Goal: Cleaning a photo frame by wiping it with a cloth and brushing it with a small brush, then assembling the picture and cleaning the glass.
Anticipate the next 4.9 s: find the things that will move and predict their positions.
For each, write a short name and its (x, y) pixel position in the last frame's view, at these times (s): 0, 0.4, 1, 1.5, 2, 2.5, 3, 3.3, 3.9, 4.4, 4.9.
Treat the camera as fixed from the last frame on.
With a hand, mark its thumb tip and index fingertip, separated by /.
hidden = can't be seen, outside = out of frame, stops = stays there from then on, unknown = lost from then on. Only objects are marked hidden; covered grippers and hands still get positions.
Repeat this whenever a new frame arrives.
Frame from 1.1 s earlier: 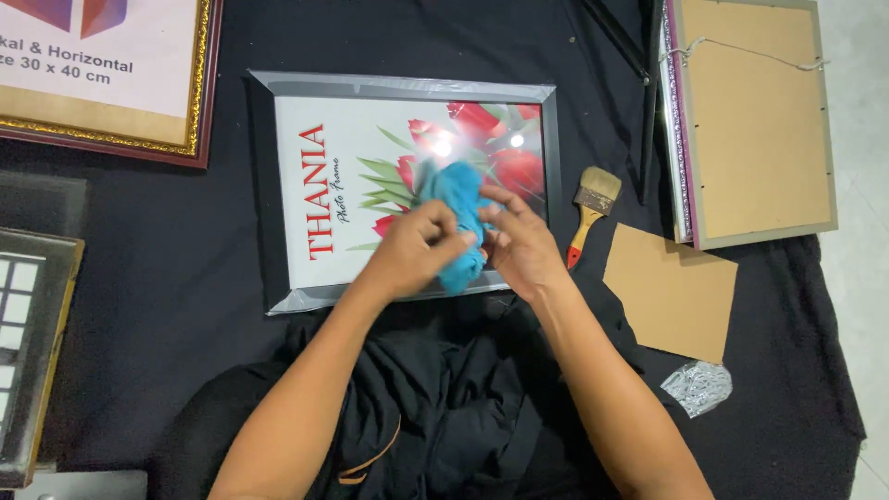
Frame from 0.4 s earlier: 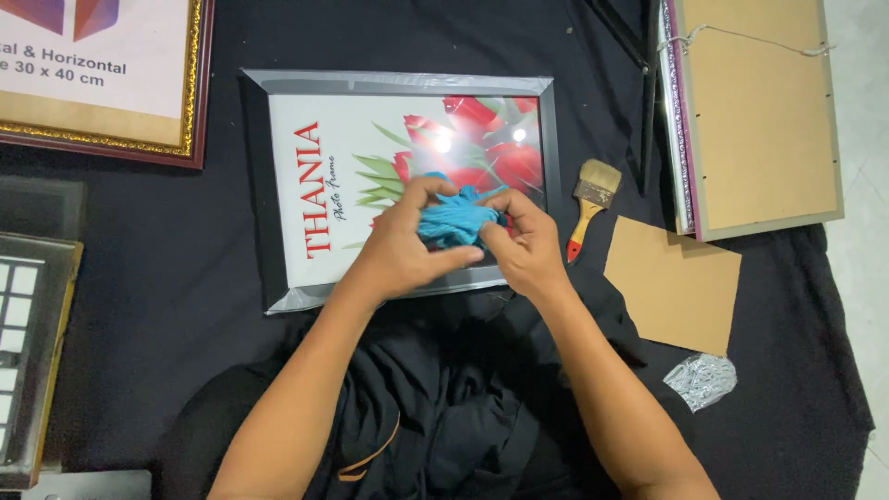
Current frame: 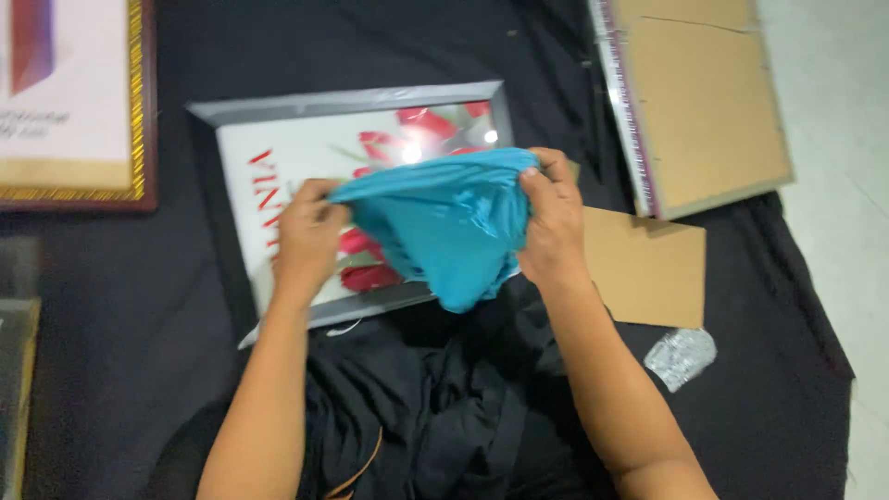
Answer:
blue cloth: (447, 219) (376, 236) (422, 238) (445, 225) (480, 173) (490, 153) (318, 163) (311, 167) (418, 203) (424, 198) (347, 227)
left hand: (340, 211)/(347, 189) (379, 226)/(378, 214) (338, 200)/(339, 196) (242, 236)/(189, 218) (259, 228)/(194, 209) (254, 232)/(200, 200) (248, 245)/(222, 221) (252, 237)/(206, 211) (245, 222)/(221, 212) (242, 227)/(215, 214) (180, 210)/(221, 226)
right hand: (521, 172)/(518, 162) (453, 239)/(467, 173) (480, 233)/(477, 236) (458, 225)/(449, 206) (438, 227)/(438, 184) (438, 133)/(472, 107) (243, 194)/(250, 144) (284, 197)/(287, 149) (349, 232)/(343, 215) (410, 235)/(408, 200) (315, 282)/(299, 254)

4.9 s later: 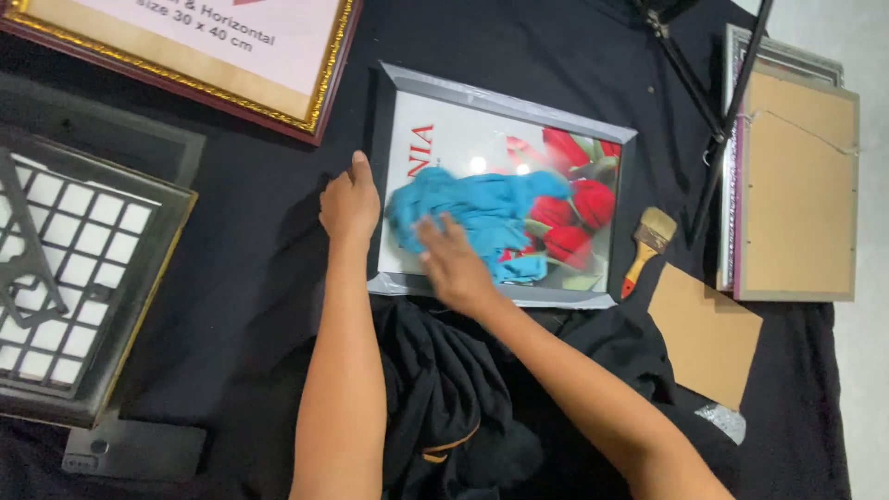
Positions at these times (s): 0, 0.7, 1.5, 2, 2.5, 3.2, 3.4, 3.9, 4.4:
blue cloth: (469, 215) (437, 189) (425, 213) (409, 139) (579, 207) (556, 166) (587, 183) (631, 285) (693, 301)
left hand: (354, 155)/(364, 179) (328, 140)/(367, 181) (320, 138)/(367, 177) (338, 142)/(355, 171) (383, 183)/(357, 175) (379, 183)/(352, 176) (382, 183)/(355, 177) (382, 180)/(354, 172) (381, 168)/(351, 160)
right hand: (424, 257)/(415, 227) (385, 249)/(376, 222) (386, 291)/(368, 259) (375, 146)/(381, 103) (562, 231)/(586, 206) (532, 163)/(545, 137) (566, 170)/(587, 151) (654, 289)/(646, 281) (613, 240)/(626, 236)

